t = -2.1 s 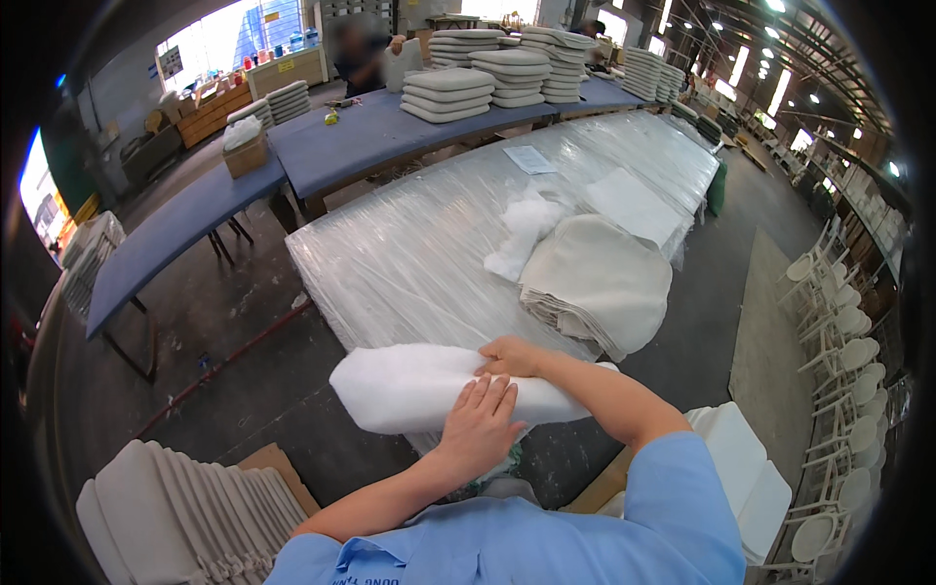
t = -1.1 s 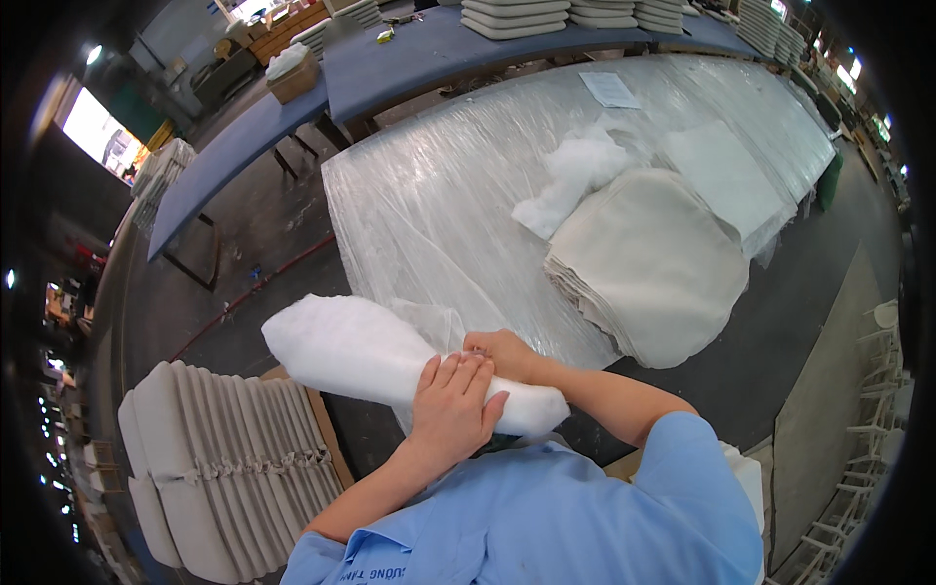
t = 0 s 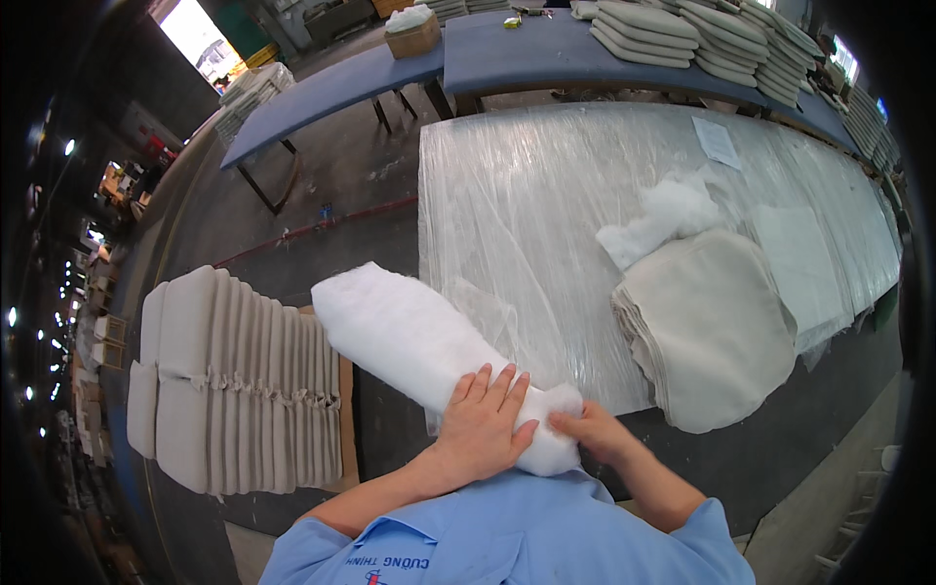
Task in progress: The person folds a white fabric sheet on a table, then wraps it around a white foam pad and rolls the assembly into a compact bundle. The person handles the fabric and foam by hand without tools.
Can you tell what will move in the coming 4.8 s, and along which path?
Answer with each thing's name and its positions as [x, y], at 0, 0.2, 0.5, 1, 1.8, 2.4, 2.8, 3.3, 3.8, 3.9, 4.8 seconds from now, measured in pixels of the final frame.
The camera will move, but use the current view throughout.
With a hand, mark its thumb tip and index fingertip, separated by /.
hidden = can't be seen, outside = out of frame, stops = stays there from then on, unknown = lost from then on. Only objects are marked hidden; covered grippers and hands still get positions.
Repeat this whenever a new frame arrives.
white batting-wrapped foam pad: [443, 358] [451, 365] [448, 363] [442, 366] [449, 375] [442, 378] [440, 373] [429, 361] [422, 395] [422, 398] [419, 388]
left hand: [529, 423]/[521, 378] [530, 429]/[523, 382] [529, 430]/[510, 369] [531, 432]/[508, 370] [519, 434]/[507, 371] [519, 439]/[513, 378] [524, 437]/[514, 375] [533, 434]/[528, 376] [438, 414]/[434, 377] [439, 414]/[436, 379] [439, 416]/[442, 374]
right hand: [551, 416]/[542, 415] [588, 372]/[587, 360] [516, 396]/[511, 395] [509, 412]/[518, 408] [568, 415]/[561, 415] [500, 401]/[509, 397] [519, 359]/[512, 340] [483, 383]/[476, 383] [468, 411]/[478, 410] [467, 409]/[479, 410] [467, 408]/[467, 395]

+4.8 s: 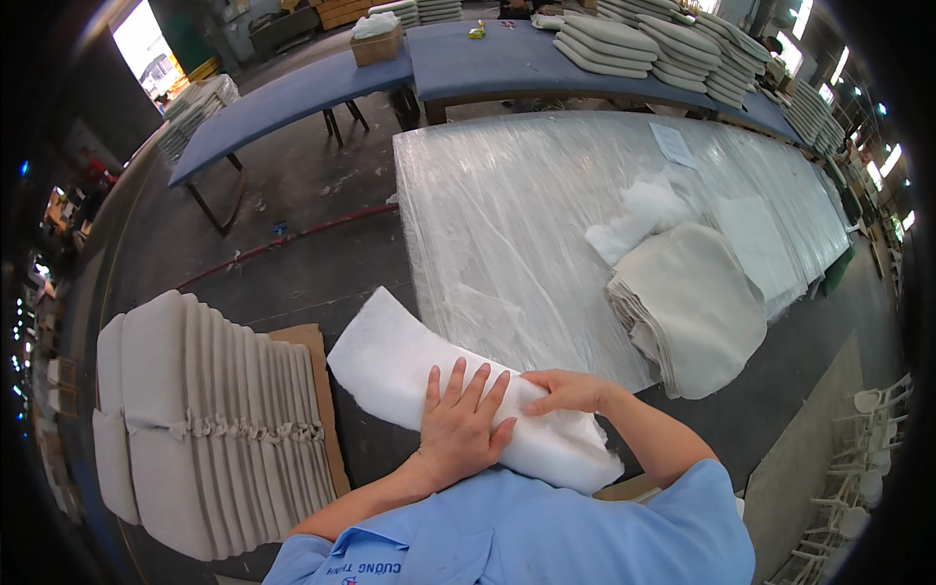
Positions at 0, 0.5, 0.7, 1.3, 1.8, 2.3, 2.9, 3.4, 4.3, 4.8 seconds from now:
left hand: [509, 420]/[505, 377] [499, 414]/[490, 361] [449, 386]/[430, 345] [455, 378]/[439, 336] [457, 381]/[436, 328] [464, 372]/[435, 316] [468, 375]/[416, 316] [455, 364]/[406, 309] [455, 368]/[390, 311] [445, 361]/[379, 313]
right hand: [524, 408]/[510, 397] [488, 389]/[482, 377] [484, 394]/[480, 392] [475, 381]/[487, 387] [465, 365]/[471, 363] [448, 332]/[464, 338] [441, 365]/[441, 361] [433, 360]/[436, 354] [408, 319]/[406, 316] [408, 340]/[413, 344]

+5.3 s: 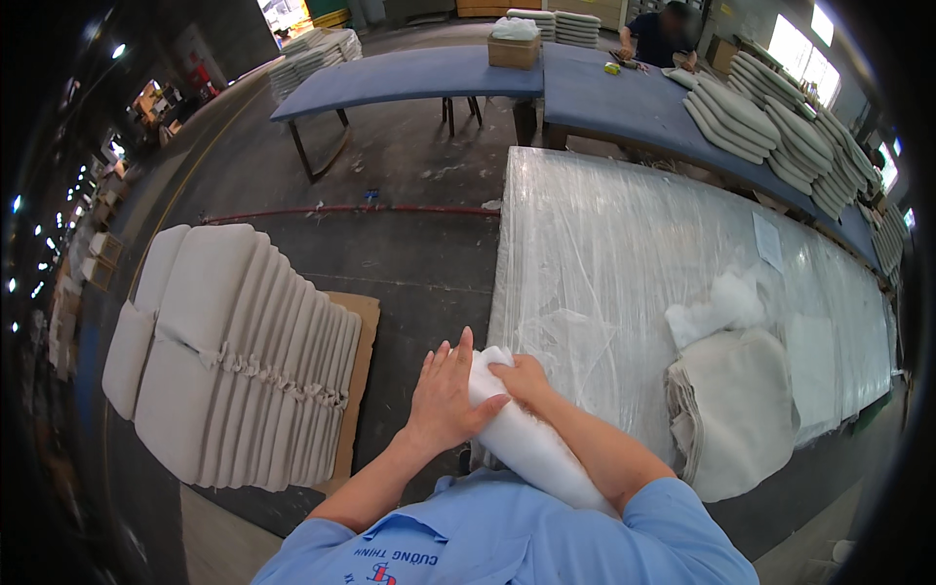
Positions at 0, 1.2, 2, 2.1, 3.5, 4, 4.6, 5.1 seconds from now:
white batting-wrapped foam pad: [529, 439] [555, 440] [548, 449] [548, 449] [535, 450] [523, 438] [592, 367] [568, 383]
torn strip of white batting: hidden [562, 380] [680, 309] stops
left hand: [508, 400]/[459, 332] [492, 397]/[476, 339] [496, 383]/[488, 341] [496, 383]/[489, 341] [451, 370]/[441, 320] [497, 413]/[513, 411] [591, 458]/[593, 407] [569, 456]/[570, 409]
right hand: [490, 367]/[492, 364] [573, 396]/[571, 382] [536, 414]/[524, 403] [542, 410]/[531, 403] [495, 384]/[488, 381] [505, 373]/[490, 384] [639, 426]/[613, 381] [616, 399]/[585, 393]

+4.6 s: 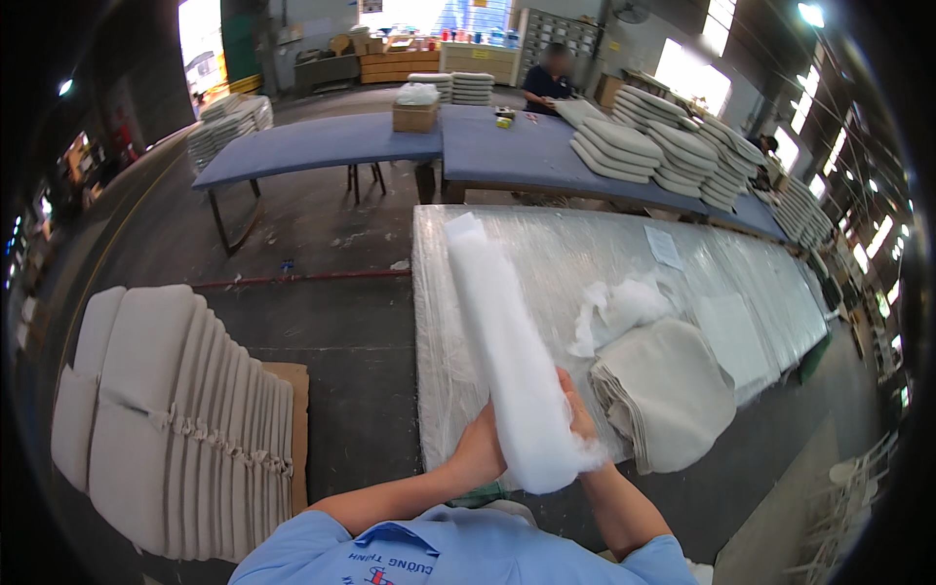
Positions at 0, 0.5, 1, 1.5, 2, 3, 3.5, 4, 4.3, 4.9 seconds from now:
white batting-wrapped foam pad: [512, 358] [495, 384] [512, 374] [500, 386] [497, 388] [502, 386] [495, 385] [501, 384] [494, 385] [492, 383]
left hand: [535, 437]/[522, 396] [516, 450]/[504, 410] [472, 401]/[477, 381] [489, 329]/[491, 305] [497, 319]/[482, 317] [488, 249]/[504, 254] [469, 307]/[482, 267] [470, 303]/[493, 262] [478, 311]/[495, 272] [499, 337]/[513, 319]
right hand: [566, 390]/[533, 366] [541, 384]/[512, 390] [533, 410]/[541, 381] [547, 401]/[546, 403] [515, 356]/[517, 370] [473, 306]/[483, 317] [483, 327]/[477, 348] [484, 313]/[479, 326] [483, 313]/[468, 328] [517, 372]/[513, 390]

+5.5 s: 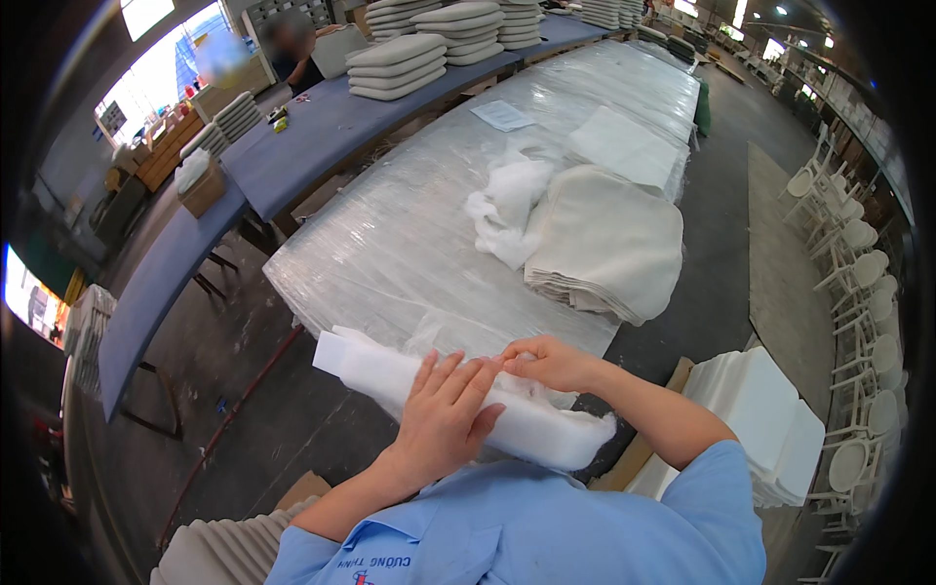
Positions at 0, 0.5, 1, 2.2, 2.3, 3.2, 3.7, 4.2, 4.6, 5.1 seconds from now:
white batting-wrapped foam pad: [465, 402] [462, 401] [468, 388] [490, 394] [488, 393] [503, 393] [476, 392] [453, 404] [441, 398] [468, 394]
left hand: [494, 406]/[492, 357] [519, 412]/[525, 359] [550, 425]/[556, 373] [575, 434]/[566, 377] [579, 430]/[562, 375] [575, 430]/[559, 380] [586, 427]/[556, 358] [579, 424]/[554, 366] [588, 404]/[567, 350] [466, 350]/[438, 331]
right hand: [503, 359]/[502, 374] [517, 390]/[527, 394] [584, 386]/[575, 379] [563, 417]/[547, 401] [555, 414]/[538, 401] [530, 372]/[517, 370] [563, 420]/[532, 422] [524, 393]/[516, 387] [556, 376]/[539, 377] [534, 387]/[520, 392]

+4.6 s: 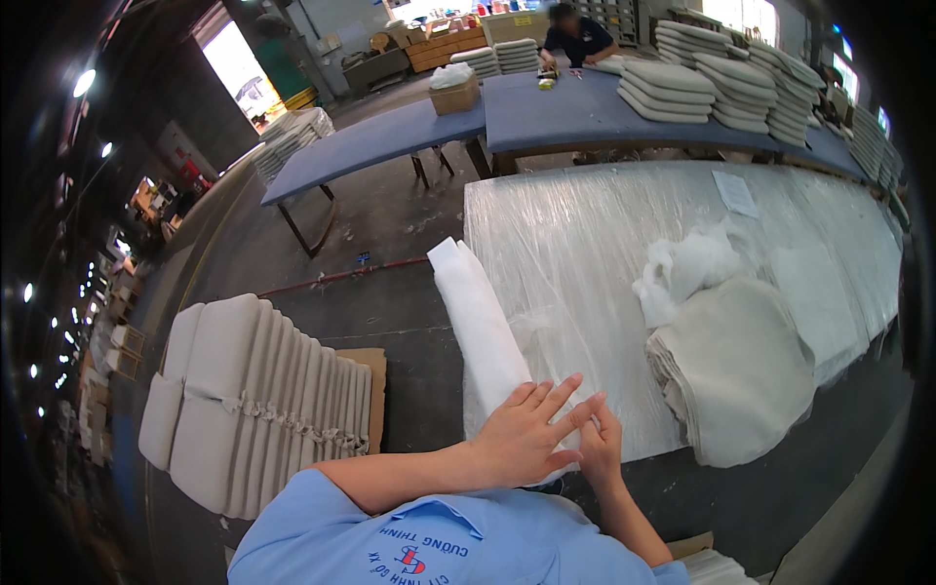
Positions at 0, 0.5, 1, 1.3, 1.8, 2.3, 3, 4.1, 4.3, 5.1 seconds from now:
white batting-wrapped foam pad: [490, 348] [513, 366] [500, 369] [538, 368] [562, 391] [581, 374] [514, 415] [487, 428] [492, 432] [495, 427]
left hand: [575, 454]/[597, 396] [531, 328]/[528, 302] [518, 302]/[520, 292] [522, 404]/[561, 375] [536, 358]/[557, 345] [441, 324]/[459, 291] [437, 364]/[453, 351] [452, 365]/[460, 365] [455, 362]/[463, 362] [447, 391]/[427, 336]
right hand: [585, 419]/[574, 408] [566, 414]/[554, 408] [559, 414]/[545, 395] [609, 431]/[601, 422] [578, 499]/[587, 493] [638, 484]/[677, 449] [533, 446]/[553, 418] [442, 379]/[459, 377] [447, 373]/[468, 379] [458, 358]/[474, 388]

